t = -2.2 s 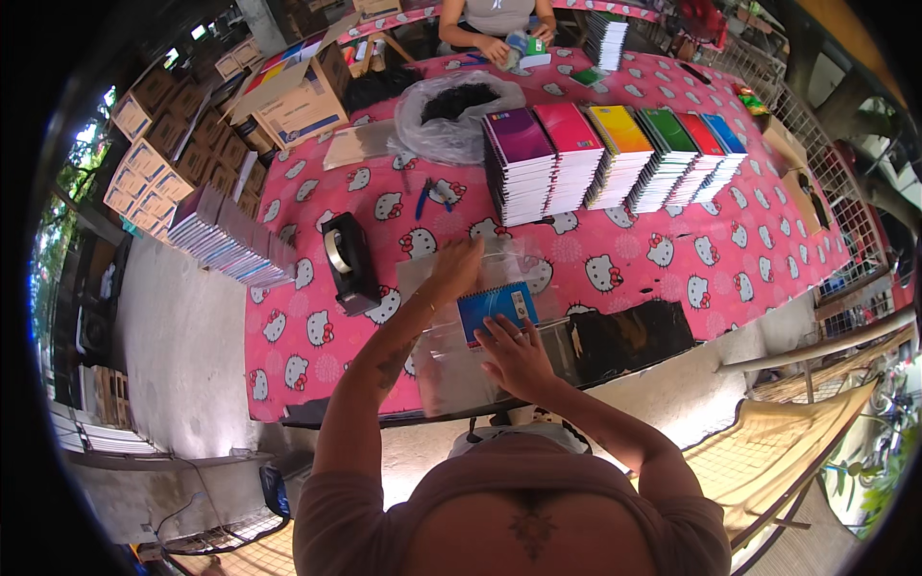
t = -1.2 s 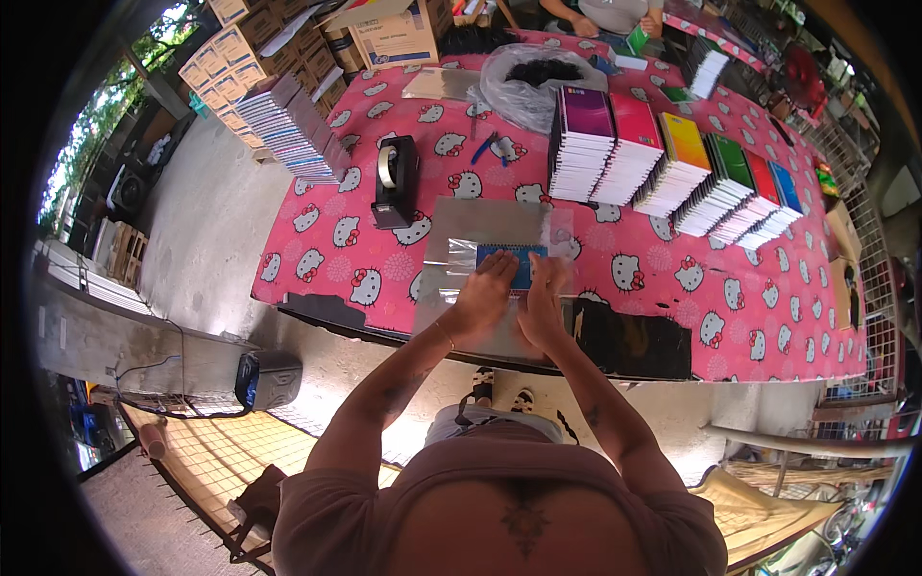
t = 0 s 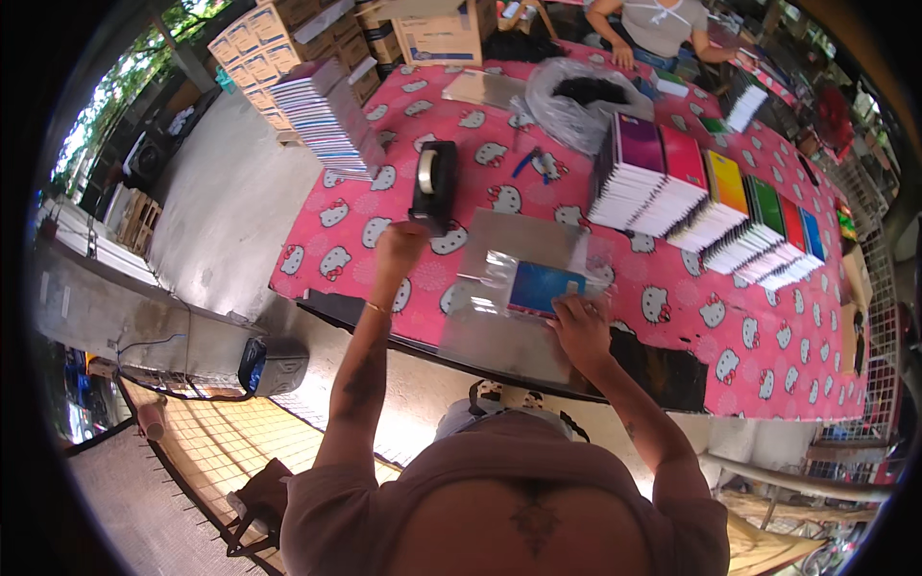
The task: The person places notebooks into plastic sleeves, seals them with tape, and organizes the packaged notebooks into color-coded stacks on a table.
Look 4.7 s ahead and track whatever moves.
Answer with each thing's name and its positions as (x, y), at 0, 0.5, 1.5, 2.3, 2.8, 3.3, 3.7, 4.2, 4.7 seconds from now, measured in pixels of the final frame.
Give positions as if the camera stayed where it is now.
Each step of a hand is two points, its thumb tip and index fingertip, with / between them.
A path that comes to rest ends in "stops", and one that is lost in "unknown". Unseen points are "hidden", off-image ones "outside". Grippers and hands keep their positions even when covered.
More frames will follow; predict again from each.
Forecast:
left hand: (429, 234)/(425, 238) (542, 297)/(515, 297) (409, 207)/(410, 207) (515, 266)/(528, 260) (545, 263)/(561, 251) (526, 267)/(530, 246) (530, 299)/(534, 276) (539, 268)/(535, 261) (493, 219)/(485, 207)
right hand: (553, 326)/(557, 303) (544, 318)/(554, 295) (557, 285)/(557, 264) (521, 297)/(529, 268) (549, 314)/(549, 282) (549, 266)/(544, 242) (551, 296)/(551, 287) (553, 277)/(560, 254) (560, 273)/(565, 252)

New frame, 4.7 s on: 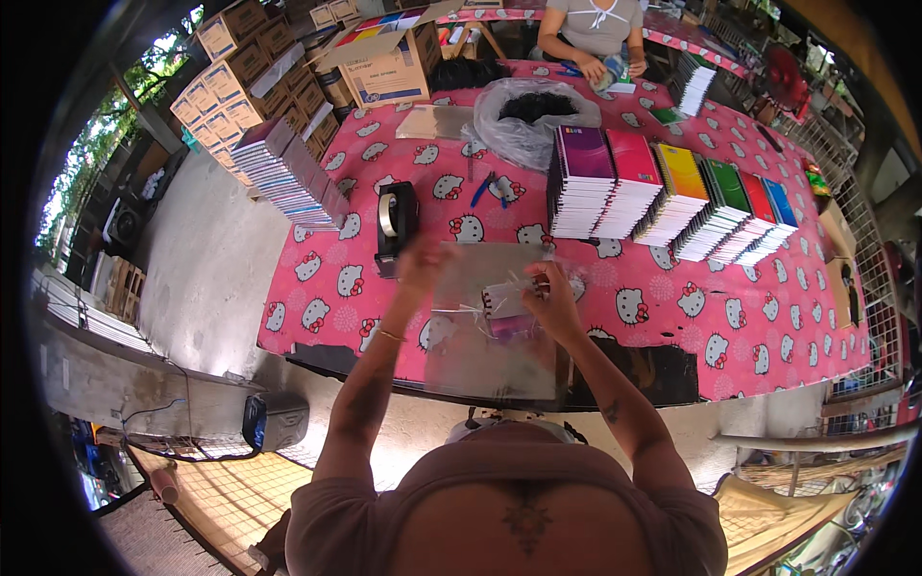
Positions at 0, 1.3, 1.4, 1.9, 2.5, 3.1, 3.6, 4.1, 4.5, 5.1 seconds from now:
plastic-wrapped notebook bundle: (509, 311) (503, 313) (511, 320) (536, 305) (525, 317) (523, 320) (514, 319) (520, 314) (525, 319) (524, 323)
left hand: (454, 252)/(445, 241) (496, 282)/(495, 278) (521, 306)/(506, 282) (488, 346)/(466, 293) (376, 252)/(372, 251) (367, 275)/(362, 273) (483, 301)/(496, 297) (509, 292)/(512, 287) (509, 287)/(511, 283) (527, 323)/(535, 279)
right hand: (526, 294)/(528, 272) (526, 304)/(528, 292) (501, 372)/(496, 359) (525, 336)/(534, 290) (509, 336)/(517, 300) (505, 333)/(511, 303) (508, 330)/(526, 291) (509, 348)/(505, 316) (548, 310)/(546, 287) (535, 299)/(532, 265)

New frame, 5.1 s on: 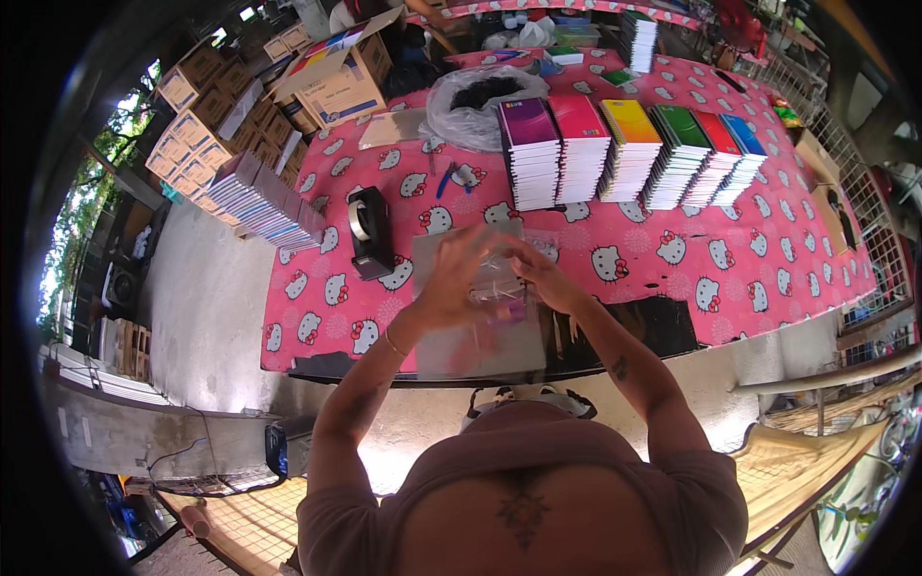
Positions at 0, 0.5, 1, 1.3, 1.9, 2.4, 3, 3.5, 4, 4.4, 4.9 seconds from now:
plastic-wrapped notebook bundle: (500, 295) (498, 298) (497, 296) (498, 294) (502, 287) (501, 293) (488, 284) (302, 294) (300, 259) stops
blue spiral notebook: (743, 135) (743, 135) (743, 135) (743, 135) (743, 135) (743, 135) (743, 135) (743, 135) (743, 135) (750, 136) (713, 254)
left hand: (501, 294)/(500, 249) (486, 299)/(480, 255) (486, 283)/(483, 262) (488, 276)/(474, 247) (365, 252)/(365, 249) (491, 270)/(489, 261) (487, 319)/(472, 282) (307, 290)/(279, 309) (410, 192)/(382, 175) (732, 172)/(735, 142) (692, 165)/(704, 139)
right hand: (509, 271)/(502, 240) (508, 284)/(498, 254) (506, 286)/(499, 264) (505, 274)/(505, 250) (512, 268)/(502, 261) (509, 269)/(513, 242) (509, 287)/(512, 258) (533, 297)/(536, 280) (667, 262)/(680, 239) (752, 169)/(751, 145) (692, 298)/(690, 279)

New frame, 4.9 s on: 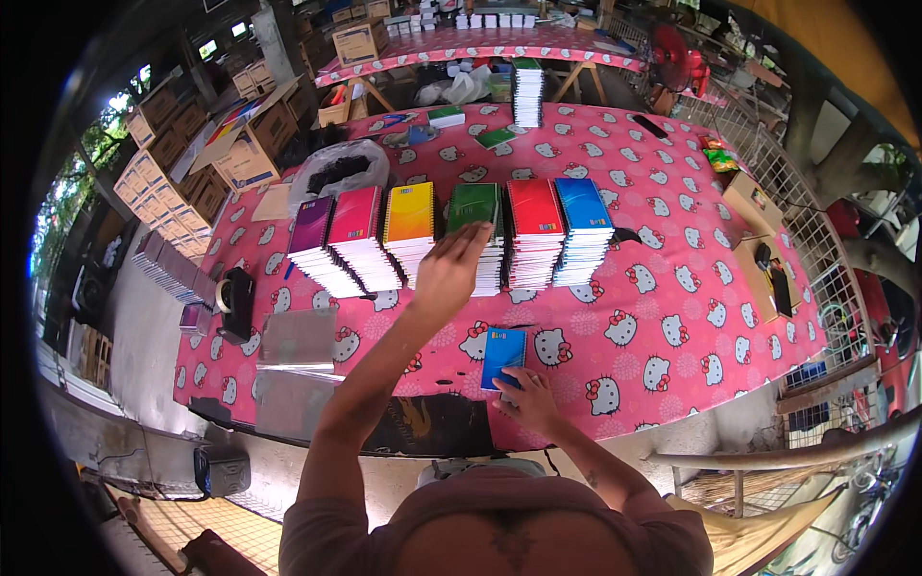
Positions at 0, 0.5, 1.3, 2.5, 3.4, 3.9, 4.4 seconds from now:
green spiral notebook: (473, 209) (478, 373) hidden hidden hidden hidden hidden
red spiral notebook: (534, 206) (537, 203) (492, 377) hidden hidden hidden hidden
yellow spiral notebook: (409, 212) (409, 212) (462, 388) (472, 414) stops
pink spiral notebook: hidden hidden hidden (348, 218) (575, 331) (534, 350) (496, 386)
yellow spiral notebook: hidden hidden (400, 218) (400, 218) (437, 247) (493, 378) (484, 359)
left hand: (471, 258)/(485, 225) (485, 324)/(465, 350) (483, 347)/(460, 339) (350, 249)/(349, 223) (419, 275)/(425, 257) (489, 333)/(475, 343) (479, 395)/(461, 384)
right hand: (502, 397)/(501, 376) (530, 246)/(523, 218) (490, 279)/(478, 259) (455, 270)/(448, 236) (589, 320)/(587, 309) (549, 355)/(543, 337) (530, 272)/(533, 240)

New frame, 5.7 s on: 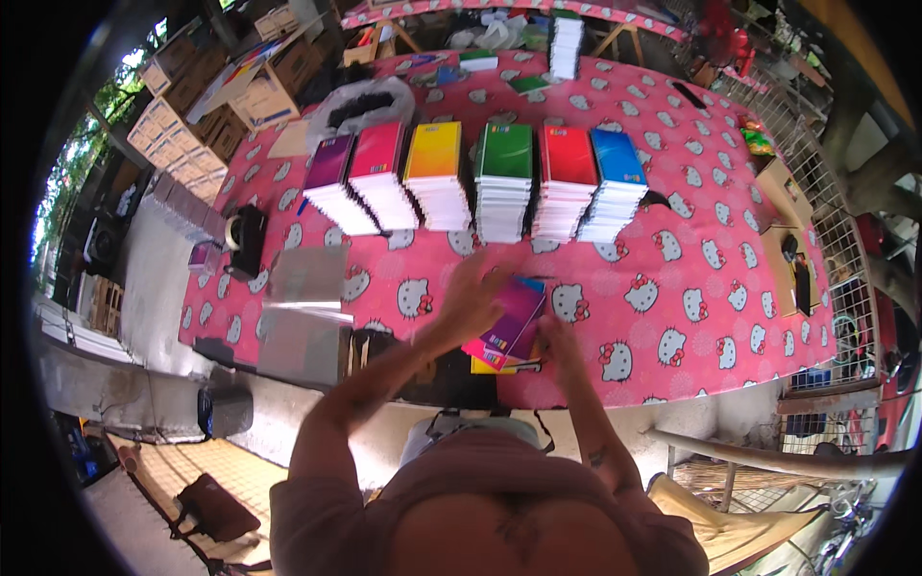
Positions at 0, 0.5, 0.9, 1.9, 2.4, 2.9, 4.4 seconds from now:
stack of assorted spiral notebooks: hidden (453, 320) (291, 339) (295, 340) (319, 309) (332, 312) (318, 316)
purple spiral notebook: (510, 315) (456, 310) hidden hidden hidden hidden hidden
clear plastic sheet: hidden hidden hidden (283, 299) (283, 299) (309, 349) (299, 320)
left hand: (498, 302)/(508, 264) (402, 350)/(403, 319) (294, 359)/(272, 318) (305, 372)/(282, 321) (296, 289)/(308, 303) (303, 290)/(313, 309) (306, 309)/(311, 303)
right hand: (542, 318)/(539, 319) (455, 321)/(457, 320) (304, 365)/(322, 303) (300, 359)/(310, 320) (365, 354)/(375, 302) (355, 318)/(361, 313) (323, 352)/(320, 330)

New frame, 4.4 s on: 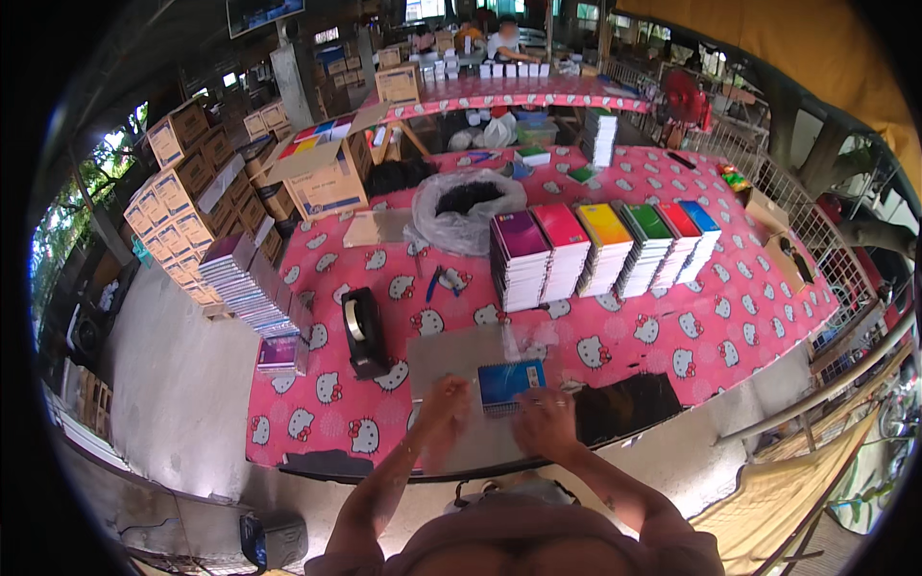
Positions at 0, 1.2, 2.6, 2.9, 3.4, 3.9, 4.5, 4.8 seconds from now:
clear plastic sheet: (501, 392) (506, 366) (510, 379) (495, 385) (503, 383) stops
left hand: (468, 392)/(465, 386) (505, 348)/(507, 339) (489, 404)/(489, 381) (352, 361)/(351, 358) (354, 373)/(351, 376) (509, 391)/(487, 397) (471, 398)/(474, 384) (353, 362)/(341, 354)
right hand: (521, 422)/(522, 398) (502, 424)/(497, 393) (522, 409)/(521, 385) (522, 410)/(520, 390) (529, 407)/(526, 390) (519, 409)/(522, 391) (525, 324)/(518, 345) (529, 385)/(513, 361)

